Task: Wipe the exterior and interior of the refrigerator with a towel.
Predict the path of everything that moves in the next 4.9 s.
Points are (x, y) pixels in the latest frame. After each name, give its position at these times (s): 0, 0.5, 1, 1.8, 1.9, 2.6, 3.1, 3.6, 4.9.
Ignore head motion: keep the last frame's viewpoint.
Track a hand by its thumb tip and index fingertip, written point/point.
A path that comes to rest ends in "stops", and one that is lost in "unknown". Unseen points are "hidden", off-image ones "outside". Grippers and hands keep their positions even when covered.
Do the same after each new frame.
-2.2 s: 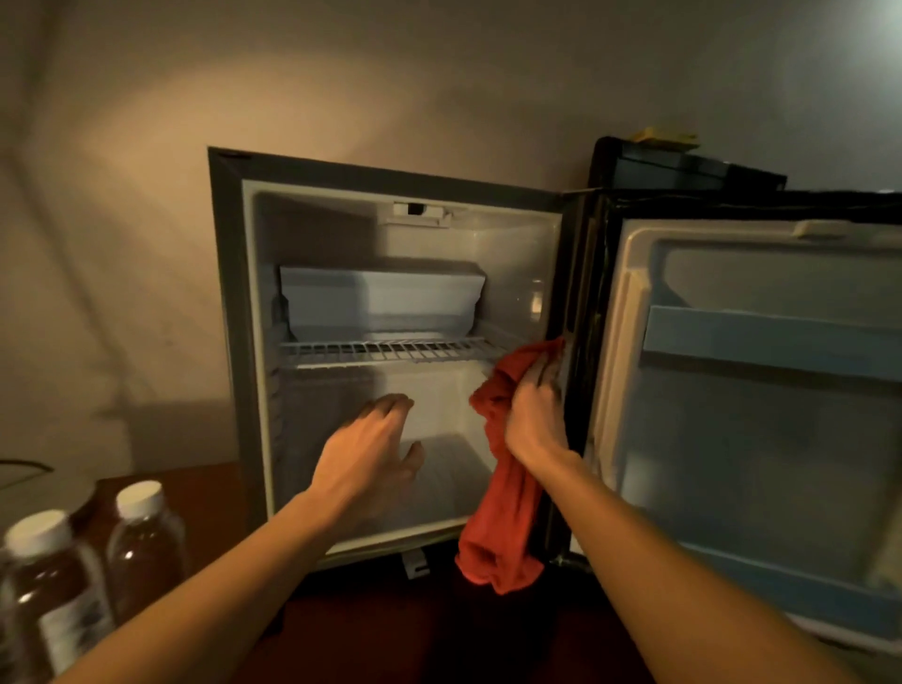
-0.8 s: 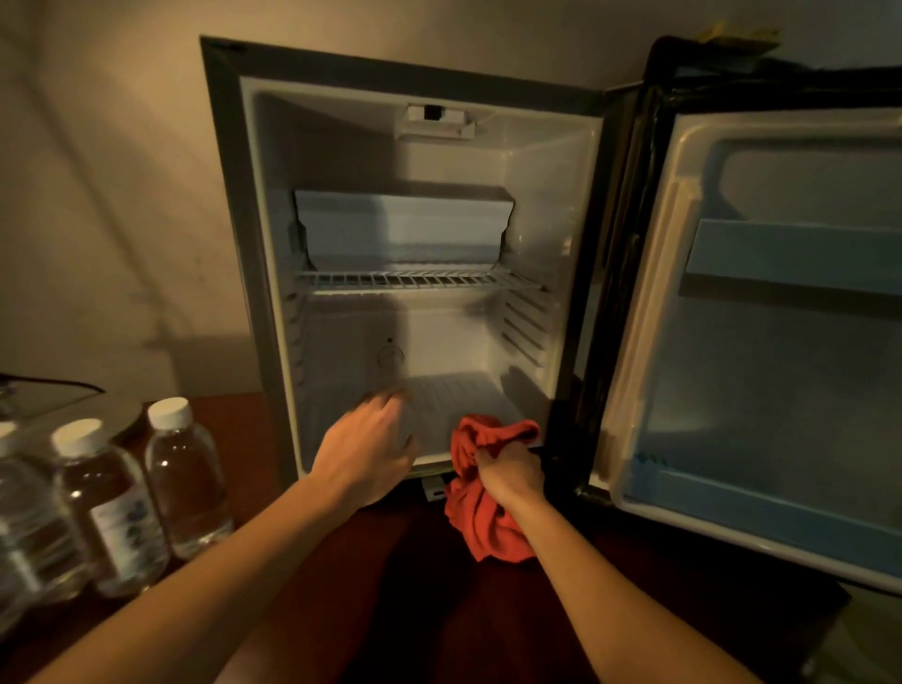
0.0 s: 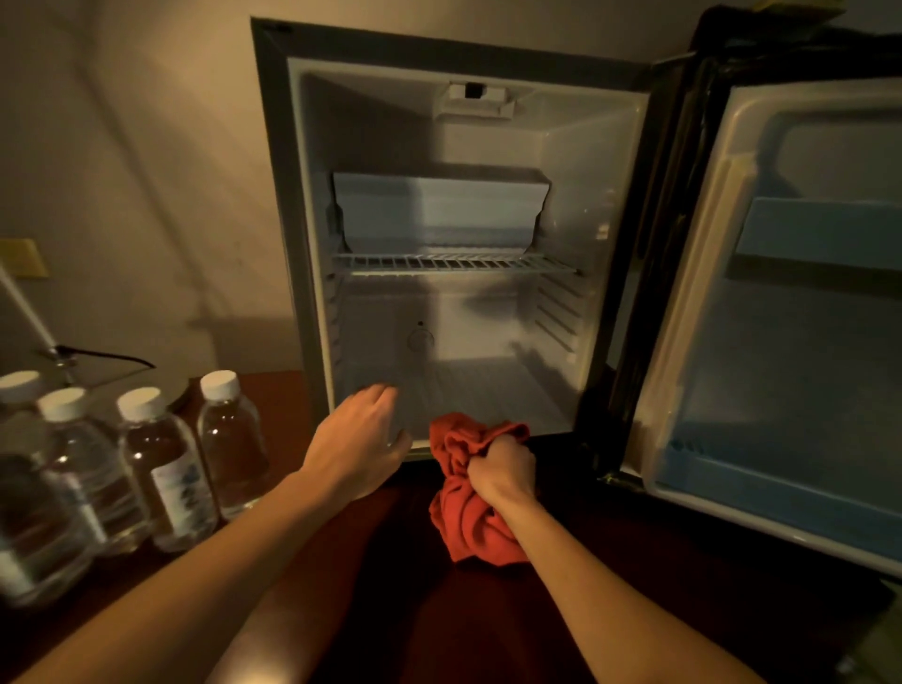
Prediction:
red towel: (472, 494) (406, 517) (459, 473) (461, 475) (469, 480) (527, 472) (540, 489) (607, 478) (695, 430)
mini fridge door with blue shelves: (796, 317) (796, 317) (796, 317) (796, 317) (796, 317) (796, 317) (796, 317) (796, 317) outside
left hand: (409, 427)/(399, 395) (340, 443)/(335, 412) (352, 444)/(344, 401) (351, 443)/(344, 396) (359, 442)/(347, 389) (431, 428)/(422, 395) (491, 416)/(478, 389) (556, 411)/(545, 368) (571, 403)/(560, 356)
right hand: (477, 458)/(485, 452) (357, 503)/(352, 471) (452, 471)/(423, 452) (418, 466)/(399, 455) (447, 466)/(428, 450) (522, 454)/(500, 432) (555, 499)/(538, 464) (632, 461)/(607, 433) (655, 302)/(699, 220)

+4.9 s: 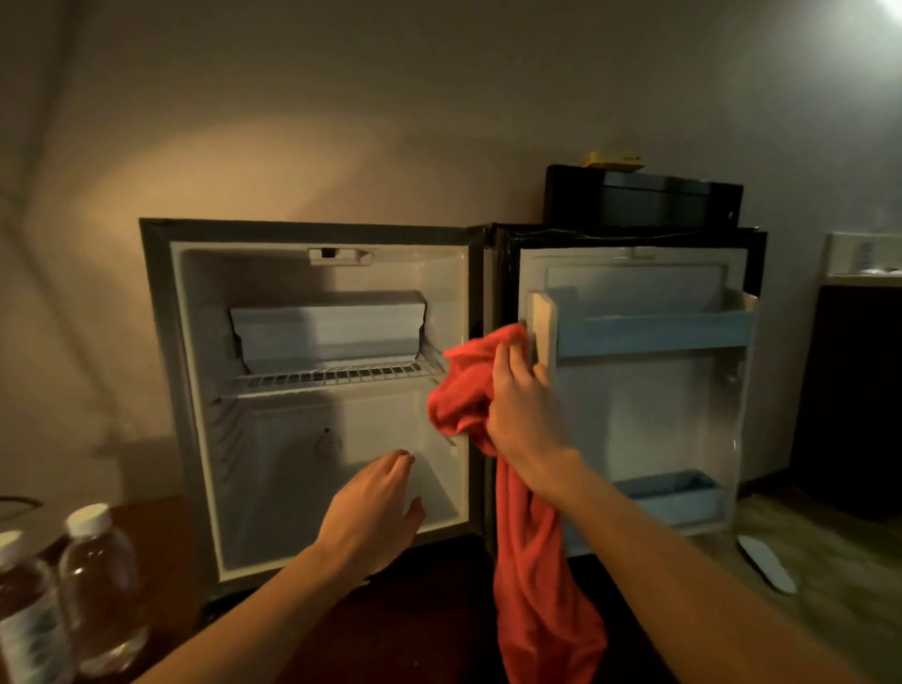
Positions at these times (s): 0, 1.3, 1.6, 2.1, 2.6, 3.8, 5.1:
red towel: (524, 508) (663, 452) (692, 361) (589, 376) (698, 371) (784, 378) (887, 407)
mini fridge door with blue shelves: (634, 395) (664, 390) (657, 389) (647, 383) (644, 396) (653, 392) (661, 407)
left hand: (425, 495)/(418, 453) (555, 365)/(561, 306) (582, 343)/(582, 301) (571, 357)/(563, 327) (584, 355)/(571, 314) (691, 341)/(676, 320) (692, 321)/(684, 330)
right hand: (483, 401)/(503, 336) (641, 359)/(637, 305) (618, 261)/(595, 226) (546, 262)/(510, 252) (685, 288)/(639, 245) (770, 271)/(733, 221) (870, 271)/(830, 236)

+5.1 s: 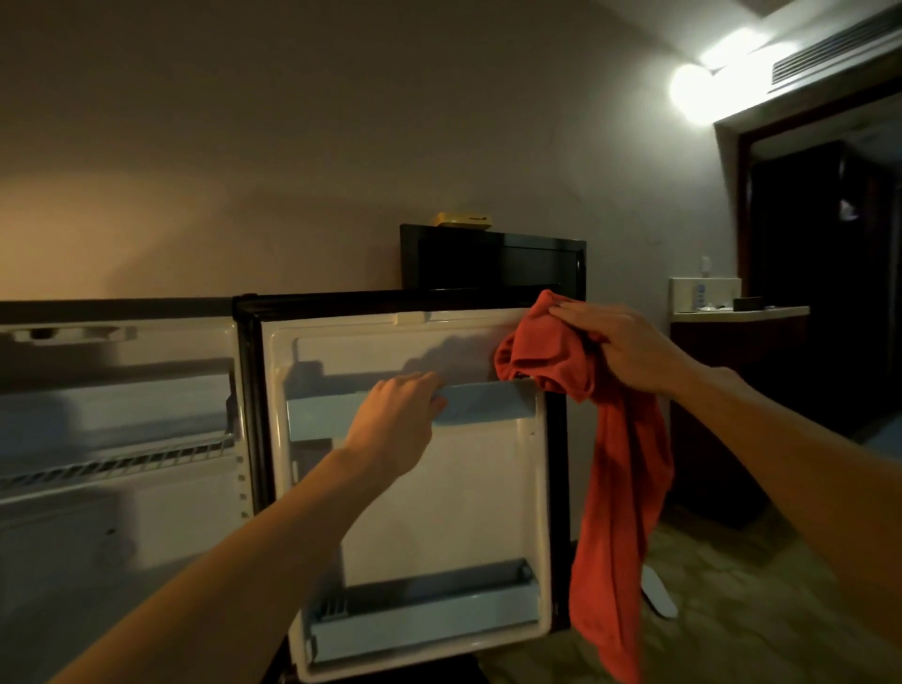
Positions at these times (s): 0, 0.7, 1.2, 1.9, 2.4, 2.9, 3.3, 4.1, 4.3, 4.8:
red towel: (613, 458) (559, 440) (628, 462) (585, 487) (605, 599) (588, 648) outside (517, 683) (496, 681) outside
mini fridge door with blue shelves: (416, 479) (410, 473) (406, 478) (409, 478) (409, 475) (405, 471) (404, 471) (418, 452) (416, 440) (409, 442)
left hand: (438, 389)/(434, 397) (432, 399)/(435, 401) (437, 391)/(436, 399) (439, 394)/(439, 390) (432, 403)/(432, 396) (436, 402)/(435, 387) (429, 428)/(427, 381) (318, 546)/(332, 549) (323, 557)/(326, 557) (333, 575)/(323, 559)
right hand: (590, 332)/(555, 302) (524, 322)/(496, 305) (609, 336)/(585, 316) (559, 379)/(545, 349) (572, 513)/(563, 463) (562, 573)/(552, 531) (586, 643)/(579, 575) (520, 638)/(510, 617) (474, 622)/(467, 619) outside

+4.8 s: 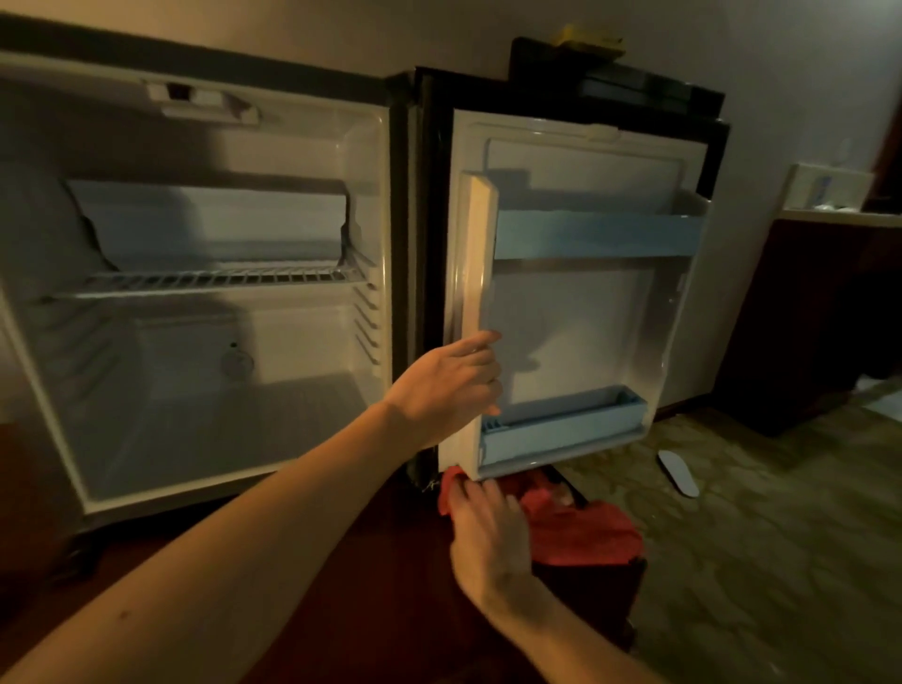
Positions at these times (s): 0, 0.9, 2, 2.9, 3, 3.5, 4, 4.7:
red towel: (557, 522) (549, 506) (514, 517) (646, 520) (638, 516) (449, 517) (384, 310) (397, 464)
mini fridge door with blue shelves: (571, 289) (577, 298) (573, 308) (572, 319) (576, 321) (597, 319) (573, 319) (573, 319)
left hand: (488, 408)/(476, 392) (478, 407)/(477, 402) (471, 398)/(478, 404) (450, 419)/(463, 414) (448, 419)/(465, 414) (385, 473)/(425, 440) (273, 429)/(274, 412) (202, 463)/(203, 449)
right hand: (460, 548)/(451, 507) (494, 513)/(500, 461) (518, 532)/(512, 469) (659, 536)/(672, 492) (639, 532)/(654, 490) (416, 597)/(431, 532) (357, 220)/(387, 151) (358, 397)/(369, 348)

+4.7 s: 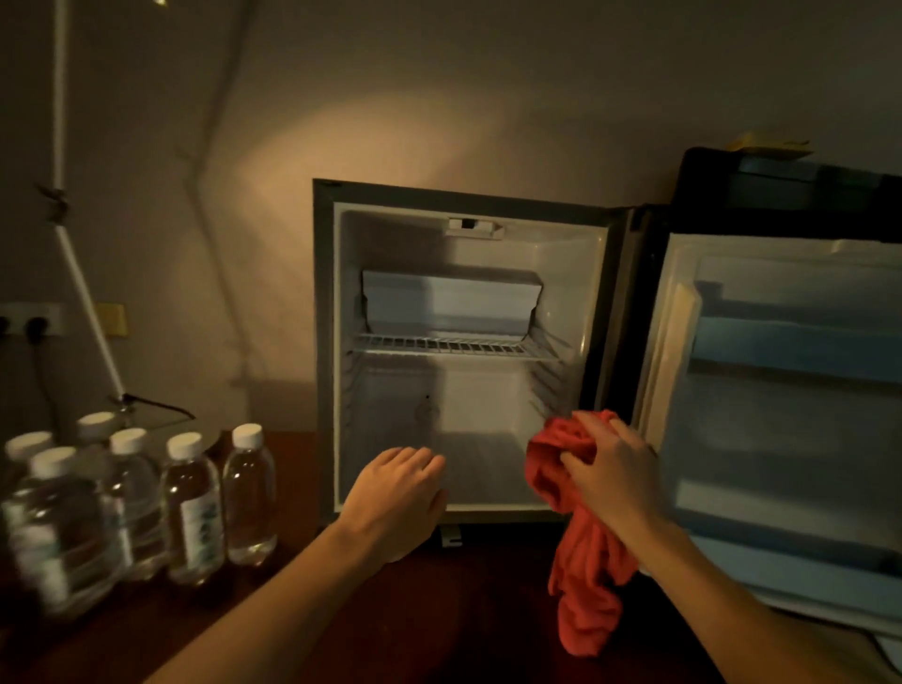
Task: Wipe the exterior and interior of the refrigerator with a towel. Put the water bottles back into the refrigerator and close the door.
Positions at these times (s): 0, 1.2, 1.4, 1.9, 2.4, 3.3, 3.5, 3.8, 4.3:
red towel: (581, 529) (216, 641) (201, 644) (129, 656) (150, 651) stops
water bottle with grey-white label: hidden outside outside outside outside outside outside (229, 486) (419, 436)
clear water bottle with white cap: hidden outside outside outside outside outside (60, 518) (332, 482) (473, 431)
left hand: (449, 489)/(443, 478) (121, 644)/(131, 604) (91, 661)/(96, 633) outside outside outside outside (279, 491)/(225, 473) (447, 446)/(410, 429)
right hand: (564, 459)/(575, 418) (168, 670)/(181, 581) outside/(183, 593) outside/(133, 594) outside outside outside/(87, 455) (302, 493)/(342, 439) (456, 438)/(480, 407)

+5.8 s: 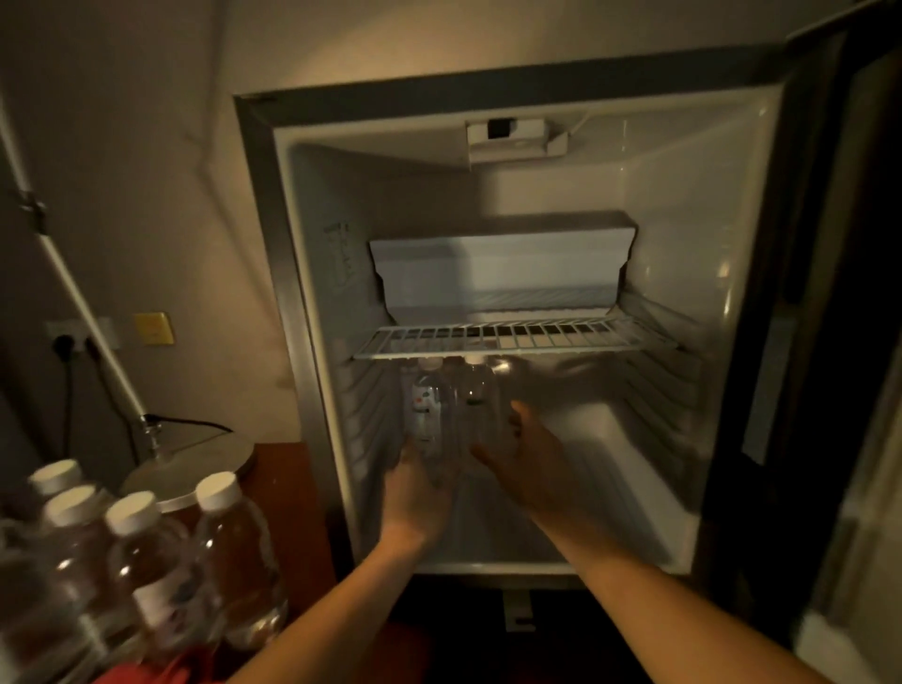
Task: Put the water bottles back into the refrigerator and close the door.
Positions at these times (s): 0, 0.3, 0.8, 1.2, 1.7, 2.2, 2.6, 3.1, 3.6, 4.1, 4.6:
water bottle with blue-patterned label: (162, 585) (162, 585) (162, 585) (162, 585) (167, 573) (190, 599) (372, 546) (437, 459) (426, 435) stops
clear water bottle with white cap: (241, 564) (241, 564) (241, 564) (241, 564) (234, 563) (315, 589) (479, 526) (500, 449) (478, 435) stops
left hand: (456, 463)/(426, 439) (430, 507)/(403, 485) (170, 652)/(153, 615) (156, 632)/(124, 571) (194, 578)/(149, 547) (236, 600)/(174, 535) (417, 551)/(356, 473) (466, 462)/(427, 421) (444, 446)/(410, 415) (449, 499)/(414, 463) (268, 633)/(246, 586)
right hand: (471, 447)/(503, 410) (431, 507)/(458, 461) (264, 661)/(317, 558) (189, 629)/(248, 524) (186, 594)/(254, 519) (274, 617)/(338, 537) (438, 543)/(494, 474) (474, 467)/(501, 439) (463, 443)/(476, 414) (461, 491)/(473, 453) (319, 631)/(347, 516)

